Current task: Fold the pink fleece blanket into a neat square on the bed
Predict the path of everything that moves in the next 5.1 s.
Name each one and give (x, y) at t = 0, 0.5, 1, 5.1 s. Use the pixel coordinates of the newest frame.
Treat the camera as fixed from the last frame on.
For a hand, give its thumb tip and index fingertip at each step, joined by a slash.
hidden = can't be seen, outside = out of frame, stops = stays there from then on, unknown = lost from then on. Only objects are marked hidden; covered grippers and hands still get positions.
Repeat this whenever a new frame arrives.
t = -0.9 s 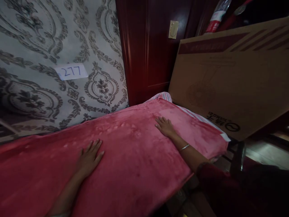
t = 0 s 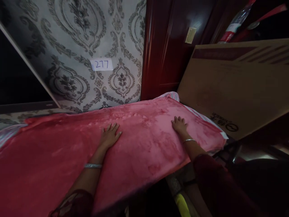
left hand: (120, 132)/(119, 125) (121, 132)/(119, 125) (120, 132)/(118, 125) (11, 176)/(18, 172)
right hand: (173, 120)/(175, 117) (154, 123)/(156, 118) (155, 123)/(158, 119) (156, 125)/(156, 121)

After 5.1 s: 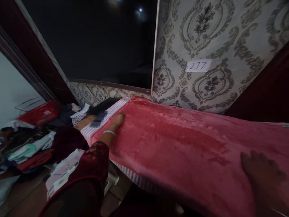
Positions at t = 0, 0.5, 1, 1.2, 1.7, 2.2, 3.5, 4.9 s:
pink fleece blanket: (187, 142) (187, 142) (191, 140) (192, 140) (189, 136) (192, 138) (184, 133) (192, 137)
left hand: (125, 117)/(126, 117) (138, 117)/(139, 117) (139, 118)/(140, 118) (140, 115)/(139, 117) (139, 111)/(139, 113) (139, 112)/(139, 113) (111, 108)/(113, 107) (138, 112)/(134, 116)
right hand: (247, 151)/(247, 148) (235, 146)/(234, 145) (173, 129)/(172, 129) (173, 130)/(171, 130) (170, 129)/(168, 126) (175, 126)/(172, 127) (173, 128)/(170, 129) (173, 125)/(170, 126)

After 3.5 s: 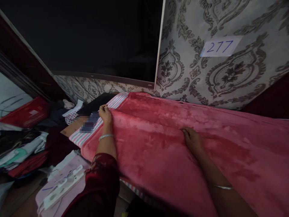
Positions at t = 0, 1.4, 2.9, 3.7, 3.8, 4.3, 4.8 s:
pink fleece blanket: (203, 142) (213, 147) (212, 148) (214, 146) stops
left hand: (105, 107)/(107, 106) (138, 111)/(134, 116) (178, 121)/(173, 123) (176, 122)/(170, 125) stops
right hand: (183, 130)/(179, 131) (184, 127)/(178, 128) (253, 152)/(255, 142) (269, 149)/(257, 145) (267, 148)/(254, 146) (260, 151)/(253, 151) (261, 150)/(256, 149)

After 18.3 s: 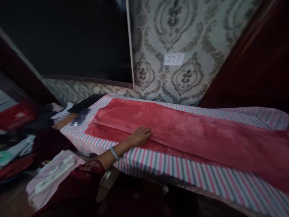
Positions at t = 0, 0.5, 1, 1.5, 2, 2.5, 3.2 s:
pink fleece blanket: (185, 131) (175, 131) (175, 131) (173, 132) (171, 133) (171, 132) (171, 136)
left hand: (148, 138)/(151, 136) (104, 125)/(108, 120) (95, 121)/(99, 120) (91, 135)/(95, 131) (87, 138)/(93, 134) (93, 128)/(90, 131) (85, 130)/(84, 131)

